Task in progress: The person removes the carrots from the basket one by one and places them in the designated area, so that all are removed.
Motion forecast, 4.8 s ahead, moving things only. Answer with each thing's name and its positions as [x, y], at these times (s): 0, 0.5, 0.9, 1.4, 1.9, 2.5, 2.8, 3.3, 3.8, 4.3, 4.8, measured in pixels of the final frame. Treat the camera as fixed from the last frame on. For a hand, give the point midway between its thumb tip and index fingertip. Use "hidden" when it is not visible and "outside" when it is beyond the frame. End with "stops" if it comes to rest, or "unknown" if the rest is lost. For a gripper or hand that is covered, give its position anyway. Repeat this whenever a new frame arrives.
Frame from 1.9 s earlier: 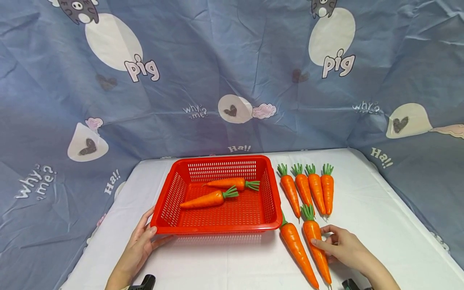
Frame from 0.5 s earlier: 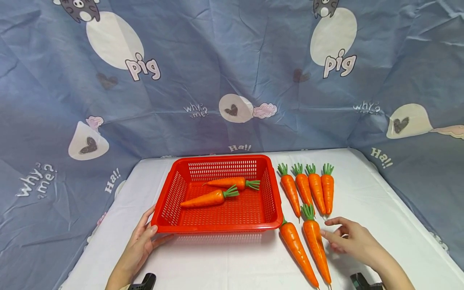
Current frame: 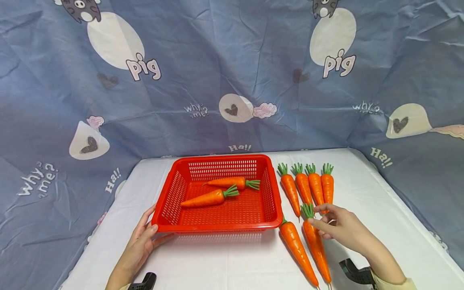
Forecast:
orange carrot with green top: [207, 199] [207, 199] [207, 199] [207, 199] [207, 199] [207, 199] [206, 199] [206, 199] [207, 201] [209, 203] [210, 208]
right hand: [306, 216] [280, 205] [260, 193] [238, 187] [225, 187] [211, 191] [208, 193] [208, 195] [209, 196] [212, 197] [208, 200]

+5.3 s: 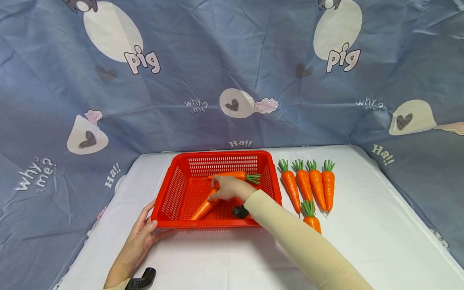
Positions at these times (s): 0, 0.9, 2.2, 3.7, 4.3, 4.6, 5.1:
orange carrot with green top: [209, 205] [209, 203] [206, 199] [213, 188] [217, 181] [221, 178] [226, 175]
right hand: [207, 195] [213, 195] [208, 190] [213, 176] [217, 170] [221, 166] [229, 161]

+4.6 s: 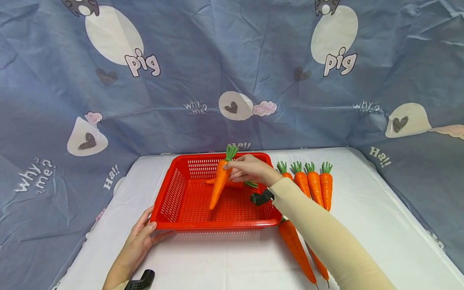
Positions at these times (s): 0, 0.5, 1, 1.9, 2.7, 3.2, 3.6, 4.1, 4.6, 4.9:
orange carrot with green top: [220, 180] [226, 176] [232, 174] [247, 171] [265, 172] [274, 175] [284, 179] [301, 187] [317, 200] [324, 209]
right hand: [220, 167] [228, 163] [233, 161] [245, 156] [262, 156] [272, 158] [281, 163] [295, 170] [310, 183] [317, 192]

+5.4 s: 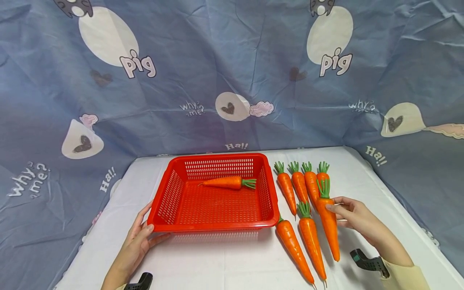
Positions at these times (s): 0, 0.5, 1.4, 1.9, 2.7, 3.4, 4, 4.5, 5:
orange carrot with green top: [329, 223] [332, 231] [330, 238] [329, 241] [329, 244] [328, 242] [326, 242] stops
right hand: [323, 205] [326, 213] [323, 220] [321, 222] [319, 225] [321, 225] [322, 227] [325, 219] [317, 203]

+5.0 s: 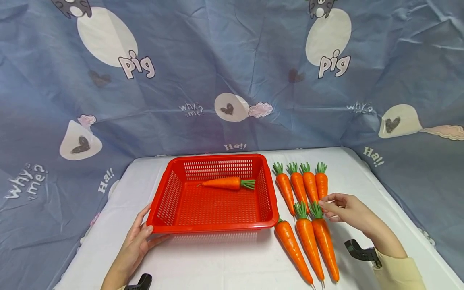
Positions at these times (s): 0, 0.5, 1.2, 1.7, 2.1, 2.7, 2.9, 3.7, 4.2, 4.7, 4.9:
orange carrot with green top: [226, 184] [226, 184] [226, 184] [226, 184] [226, 184] [223, 183] [222, 183] [222, 187] [221, 194] [222, 200] [225, 198]
right hand: [315, 203] [293, 191] [264, 183] [243, 179] [231, 179] [218, 180] [214, 181] [218, 185] [217, 191] [220, 193] [227, 185]

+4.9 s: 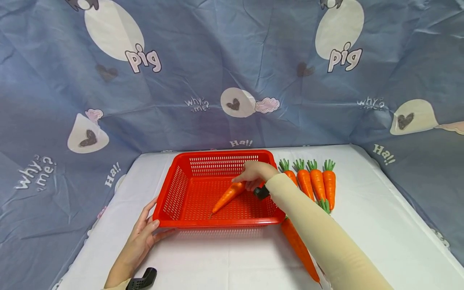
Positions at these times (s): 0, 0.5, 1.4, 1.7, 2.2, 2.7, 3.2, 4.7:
orange carrot with green top: [231, 194] [231, 194] [227, 196] [225, 194] [224, 191] [225, 188] [225, 183] [236, 170]
right hand: [233, 181] [238, 182] [228, 186] [226, 183] [224, 181] [224, 180] [225, 175] [230, 157]

